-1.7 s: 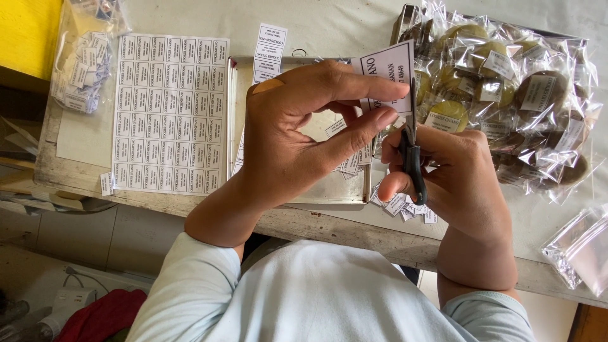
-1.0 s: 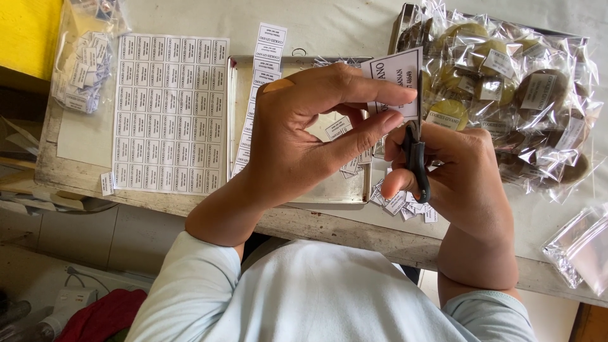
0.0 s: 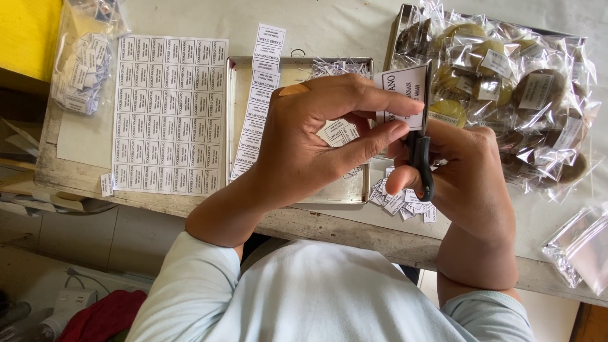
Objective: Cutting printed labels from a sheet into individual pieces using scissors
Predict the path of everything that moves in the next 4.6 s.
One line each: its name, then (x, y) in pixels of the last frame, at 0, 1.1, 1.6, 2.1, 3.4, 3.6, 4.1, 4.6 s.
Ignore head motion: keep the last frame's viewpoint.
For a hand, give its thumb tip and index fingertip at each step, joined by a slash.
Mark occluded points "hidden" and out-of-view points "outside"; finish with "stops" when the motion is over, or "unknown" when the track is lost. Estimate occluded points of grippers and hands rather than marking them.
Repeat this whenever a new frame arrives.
black-handled scissors: (421, 141) (466, 95) (411, 114) (399, 121) (403, 118) (404, 118) (405, 117) (408, 114)
white printed cookie label: (402, 97) (368, 114) (378, 67) (377, 74) stops
left hand: (404, 128)/(415, 110) (365, 133)/(364, 119) (376, 76)/(375, 43) (376, 85)/(372, 53) (375, 79)/(370, 56) (375, 81)/(371, 56) (377, 82)/(373, 55) (378, 82)/(377, 57)
right hand: (393, 187)/(396, 155) (392, 110)/(398, 112) (389, 167)/(372, 122) (378, 178)/(377, 135) (370, 169)/(381, 144) (372, 170)/(382, 143) (371, 166)/(385, 145) (369, 160)/(386, 143)

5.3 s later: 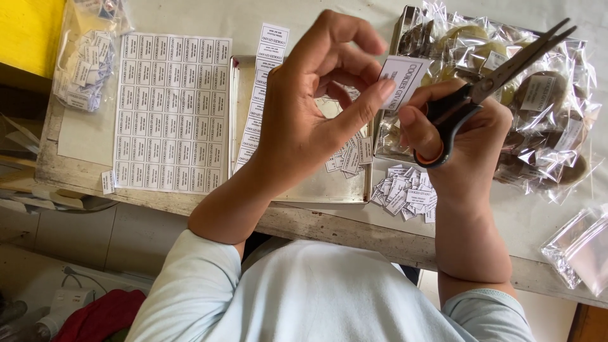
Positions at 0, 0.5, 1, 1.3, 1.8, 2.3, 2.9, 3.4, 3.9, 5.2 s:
black-handled scissors: (475, 93) (394, 120) (396, 123) (401, 120) (403, 123) (406, 121) (408, 117) (414, 117) (421, 115) (497, 96)
white printed cookie label: (400, 84) (390, 55) (393, 49) (402, 55) (404, 57) (404, 55) (403, 52) (412, 60) (419, 68) (401, 97)
left hand: (393, 85)/(373, 59) (383, 79)/(379, 54) (387, 78)/(381, 48) (396, 87)/(392, 56) (397, 91)/(395, 57) (396, 88)/(391, 55) (397, 87)/(391, 51) (403, 95)/(401, 58) (413, 99)/(410, 65) (383, 113)/(411, 102)
right hand: (399, 106)/(405, 112) (378, 174)/(373, 142) (375, 181)/(377, 148) (377, 176)/(383, 149) (381, 177)/(384, 152) (378, 171)/(386, 143) (376, 165)/(390, 146) (385, 166)/(392, 141) (391, 163)/(398, 142) (426, 104)/(428, 106)

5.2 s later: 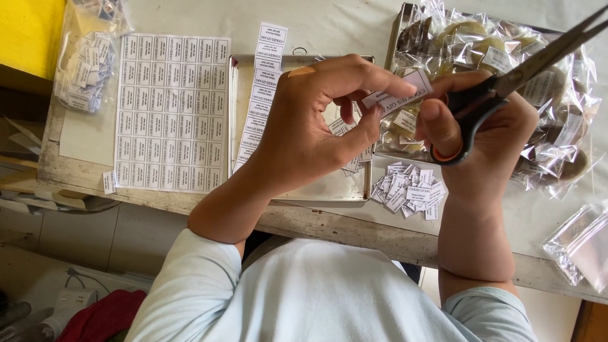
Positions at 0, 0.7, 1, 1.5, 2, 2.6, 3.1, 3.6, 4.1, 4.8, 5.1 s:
black-handled scissors: (494, 90) (466, 93) (402, 115) (404, 115) (406, 116) (409, 116) (410, 116) (410, 116) (410, 112) (342, 183) (346, 184)
white printed cookie label: (398, 93) (394, 82) (378, 71) (382, 74) (383, 74) (383, 73) (383, 73) (384, 73) (381, 72) (245, 39) (294, 123)
left hand: (380, 109)/(407, 97) (402, 95)/(404, 88) (386, 81)/(390, 65) (390, 88)/(394, 68) (391, 88)/(394, 69) (391, 86)/(394, 68) (392, 86)/(395, 69) (393, 86)/(396, 69) (390, 82)/(394, 67) (255, 42)/(246, 30) (293, 124)/(302, 117)
right hand: (423, 99)/(426, 102) (405, 127)/(409, 108) (381, 172)/(380, 147) (379, 172)/(386, 149) (380, 170)/(387, 146) (380, 167)/(386, 143) (380, 166)/(388, 147) (380, 164)/(388, 147) (379, 156)/(388, 144) (382, 180)/(359, 176) (385, 184)/(363, 179)

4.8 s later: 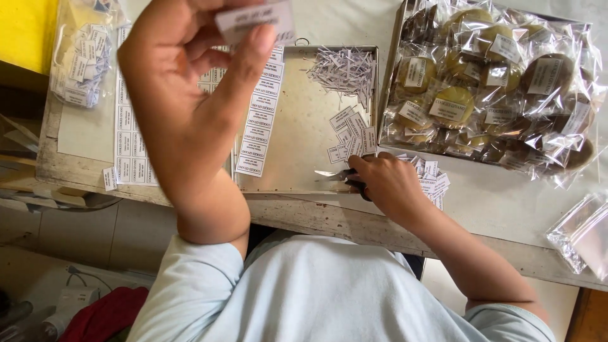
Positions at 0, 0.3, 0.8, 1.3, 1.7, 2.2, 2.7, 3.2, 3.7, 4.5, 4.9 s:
black-handled scissors: (346, 176) (349, 176) (366, 139) (334, 101) (333, 90) (331, 79) (331, 66) (373, 100) (435, 104) (469, 123) (393, 105)
white printed cookie label: (255, 25) (298, 115) (315, 137) hidden hidden hidden hidden (345, 114) (389, 117) (409, 127) (370, 125)
pile of thin paper trimmings: (344, 71) (344, 71) (344, 71) (344, 71) (346, 59) (339, 59) (330, 66) (349, 72) stops
left hand: (266, 27)/(255, 15) (297, 116)/(307, 108) (318, 138)/(320, 135) (315, 125)/(309, 123) (323, 88)/(310, 93) (329, 113)/(315, 104) (329, 123)/(312, 112) (355, 121)/(332, 102) (348, 171)/(359, 165) (337, 167)/(347, 173) (330, 106)/(326, 93)
right hand: (386, 172)/(363, 169) (389, 176)/(367, 171) (362, 154)/(366, 134) (345, 105)/(344, 101) (345, 95)/(343, 86) (354, 79)/(352, 77) (342, 71)/(349, 65) (348, 126)/(363, 103) (395, 115)/(418, 111) (417, 127)/(447, 122) (378, 124)/(386, 113)

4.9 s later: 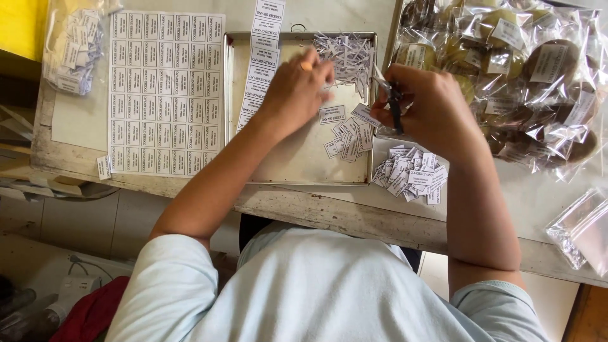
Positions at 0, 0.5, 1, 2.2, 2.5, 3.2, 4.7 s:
black-handled scissors: (390, 93) (351, 48) (420, 144) (370, 157) (371, 157) stops
white printed cookie label: (367, 114) (338, 78) hidden hidden hidden hidden hidden
white printed cookie label: (333, 114) (328, 114) (320, 84) (355, 106) (347, 108) stops
left hand: (327, 95)/(323, 82) (326, 123)/(316, 112) (331, 105)/(319, 118) (358, 135)/(347, 115) (356, 136)/(347, 115) (357, 138)/(346, 117) (360, 143)/(350, 121)
right hand: (375, 113)/(382, 102) (347, 76)/(356, 64) (420, 156)/(424, 149) (342, 202)/(354, 176) (345, 201)/(356, 177) (345, 201)/(359, 181) (347, 193)/(361, 177)

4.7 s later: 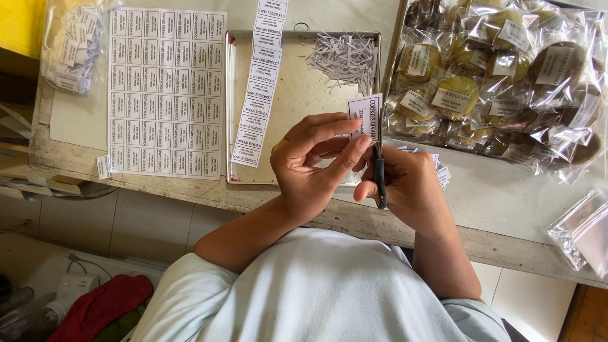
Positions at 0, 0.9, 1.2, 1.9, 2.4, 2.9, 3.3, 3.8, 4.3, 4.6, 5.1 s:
black-handled scissors: (378, 157) (377, 149) (368, 132) (404, 98) (366, 138) (362, 146) (363, 146) (363, 147) (365, 146) stops
white printed cookie label: (365, 120) (363, 118) (353, 104) (348, 107) (336, 99) (341, 106) stops
left hand: (365, 146)/(355, 123) (363, 146)/(355, 121) (355, 133)/(346, 107) (334, 114)/(346, 102) (345, 114)/(339, 101) (351, 121)/(341, 105) stops
right hand: (350, 195)/(364, 179) (349, 182)/(368, 177) (340, 169)/(360, 165) (352, 107)/(363, 110) (337, 173)/(344, 148) (335, 180)/(348, 164) (338, 181)/(351, 166) (340, 183)/(352, 167) (340, 178)/(353, 167) (341, 175)/(352, 160) (338, 174)/(349, 160)

